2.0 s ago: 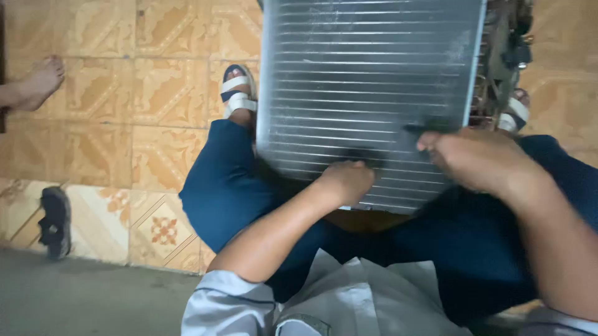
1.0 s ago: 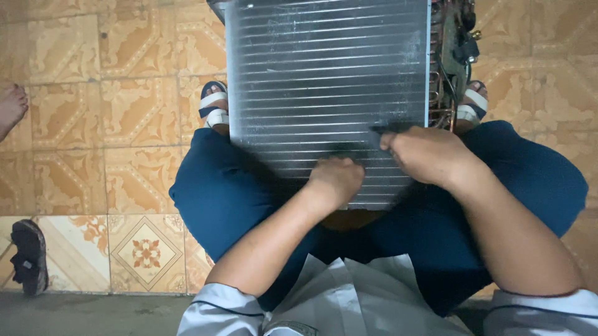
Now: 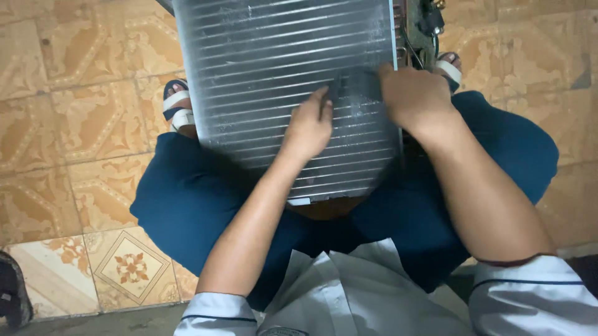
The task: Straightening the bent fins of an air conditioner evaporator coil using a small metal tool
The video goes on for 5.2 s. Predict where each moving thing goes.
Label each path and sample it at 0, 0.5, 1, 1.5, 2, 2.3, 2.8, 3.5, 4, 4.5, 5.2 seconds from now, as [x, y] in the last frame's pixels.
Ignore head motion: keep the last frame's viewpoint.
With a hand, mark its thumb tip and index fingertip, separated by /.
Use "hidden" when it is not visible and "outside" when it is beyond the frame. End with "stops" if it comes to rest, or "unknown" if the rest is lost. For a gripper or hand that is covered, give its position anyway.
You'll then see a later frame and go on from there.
dark metal strip with a pale band: [372, 84] [363, 92] [360, 96] stops
right hand: [396, 87]/[390, 78] [388, 92]/[389, 95] [391, 99]/[378, 93] [384, 90]/[380, 92] [389, 95]/[383, 94] [387, 87]/[380, 75] [390, 87]/[387, 82] [385, 84]/[384, 79] [387, 85]/[386, 82] [388, 81]/[387, 80] [381, 83]/[380, 74]

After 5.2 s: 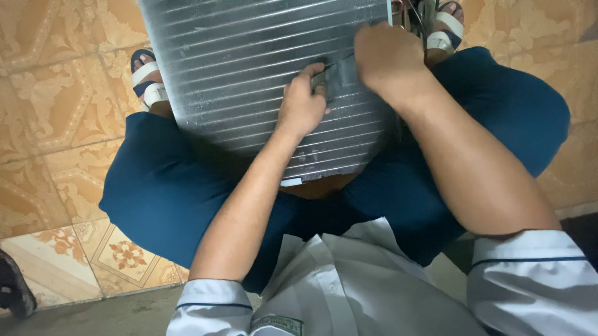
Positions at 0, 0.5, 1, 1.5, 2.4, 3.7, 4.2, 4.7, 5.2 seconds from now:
light grey bent metal strip: [324, 78] [326, 81] [334, 66] [303, 55] [313, 69] [324, 77] stops
dark metal strip with a pale band: [349, 70] [349, 73] [352, 65] [351, 51] [353, 60] [347, 75] stops
left hand: [317, 89]/[318, 67] [318, 91]/[323, 73] [321, 95]/[339, 71] [294, 91]/[306, 58] [304, 94]/[304, 63] [318, 91]/[317, 59] [318, 92]/[316, 60] [319, 92]/[317, 59] [319, 89]/[320, 63]
right hand: [375, 55]/[373, 45] [374, 56]/[375, 56] [373, 57]/[374, 54] [374, 57]/[371, 52] [377, 54]/[379, 55] [375, 60]/[373, 60] [368, 60]/[368, 58] [367, 55]/[367, 49] [368, 59]/[364, 59]

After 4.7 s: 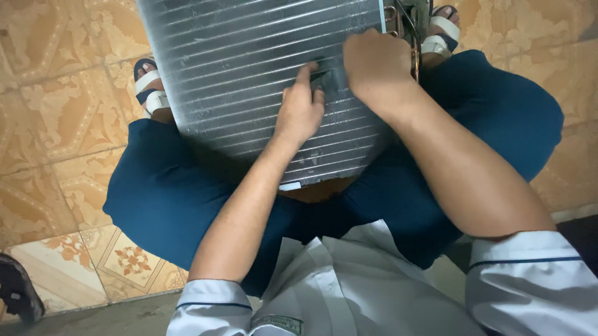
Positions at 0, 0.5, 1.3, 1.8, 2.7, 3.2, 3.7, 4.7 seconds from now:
light grey bent metal strip: [322, 80] [321, 80] [320, 79] [320, 78] [319, 80] [311, 82] [310, 76] [313, 72]
left hand: [316, 96]/[313, 64] [316, 94]/[315, 68] [316, 92]/[317, 67] [316, 92]/[317, 66] [319, 84]/[321, 61] [311, 81]/[317, 64] stops
right hand: [362, 59]/[362, 54] [363, 63]/[360, 63] [363, 62]/[362, 66] [362, 65]/[360, 64] [355, 62]/[359, 72] [355, 65]/[357, 66] [357, 78]/[360, 75] [365, 62]/[369, 67]

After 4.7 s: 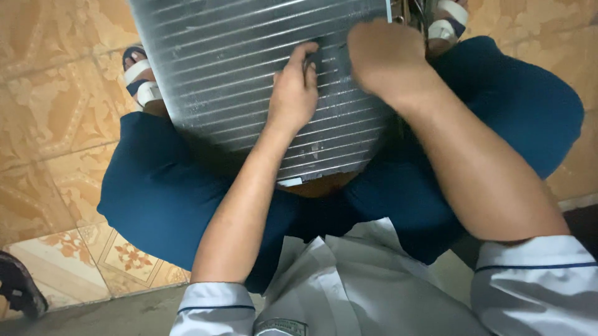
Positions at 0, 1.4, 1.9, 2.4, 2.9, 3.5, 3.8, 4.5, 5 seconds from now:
light grey bent metal strip: [313, 62] [326, 61] [278, 79] [275, 87] [282, 87] [285, 86] [306, 71] [311, 78] [316, 79]
dark metal strip with a pale band: [345, 58] [377, 53] [358, 119] [358, 101] [386, 76] [384, 77] [376, 72] [377, 69] [374, 73]
left hand: [311, 68]/[314, 46] [310, 85]/[315, 56] [277, 100]/[250, 73] [259, 88]/[254, 67] [270, 80]/[263, 77] [299, 91]/[265, 69] [316, 69]/[311, 52] [313, 78]/[311, 64] [318, 79]/[313, 65]
right hand: [369, 51]/[373, 55] [398, 58]/[401, 25] [356, 125]/[357, 117] [354, 115]/[349, 112] [373, 80]/[369, 60] [368, 78]/[362, 64] [361, 74]/[357, 55] [367, 71]/[363, 48] [363, 75]/[352, 59]

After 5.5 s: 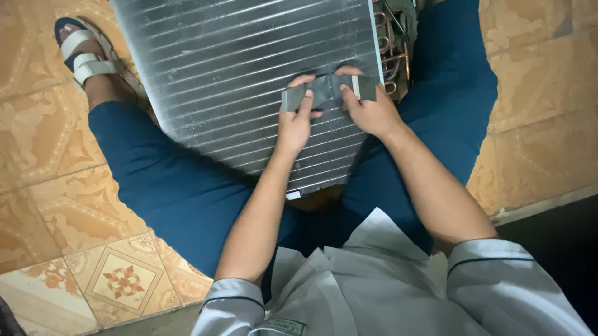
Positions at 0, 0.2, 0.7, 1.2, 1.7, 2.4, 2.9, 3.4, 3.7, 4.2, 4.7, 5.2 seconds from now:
dark metal strip with a pale band: [355, 88] [355, 87] [357, 85] [355, 85] [355, 84] [350, 74] [348, 74] [345, 75] [345, 75] [345, 76] [352, 72] [350, 73]
right hand: [345, 90]/[334, 76] [345, 89]/[334, 76] [350, 88]/[341, 71] [347, 87]/[339, 71] [348, 87]/[338, 72] [341, 81]/[346, 86] [341, 83]/[348, 95] [339, 83]/[342, 86] [339, 83]/[345, 92] [339, 84]/[344, 89] [345, 80]/[346, 84] [342, 81]/[345, 94]

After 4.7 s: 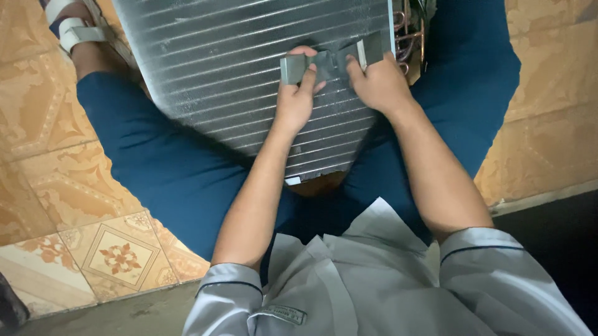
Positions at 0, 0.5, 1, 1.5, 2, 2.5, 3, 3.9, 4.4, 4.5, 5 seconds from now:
dark metal strip with a pale band: [361, 53] [358, 54] [356, 54] [352, 57] [354, 55] [366, 52] [395, 46] [368, 40] [360, 36] [359, 35] [355, 40]
left hand: [313, 69]/[313, 53] [318, 73]/[320, 58] [318, 73]/[320, 59] [319, 73]/[320, 59] [318, 79]/[321, 60] [303, 67]/[299, 52] [308, 69]/[305, 44] [316, 76]/[318, 53] [319, 77]/[322, 54] stops
right hand: [353, 62]/[354, 66] [350, 62]/[352, 78] [347, 65]/[352, 80] [344, 66]/[348, 75] [348, 65]/[353, 69] [351, 56]/[366, 67] [379, 53]/[373, 34] [365, 46]/[363, 46] [355, 41]/[356, 37] [353, 41]/[355, 33] [358, 47]/[355, 28]

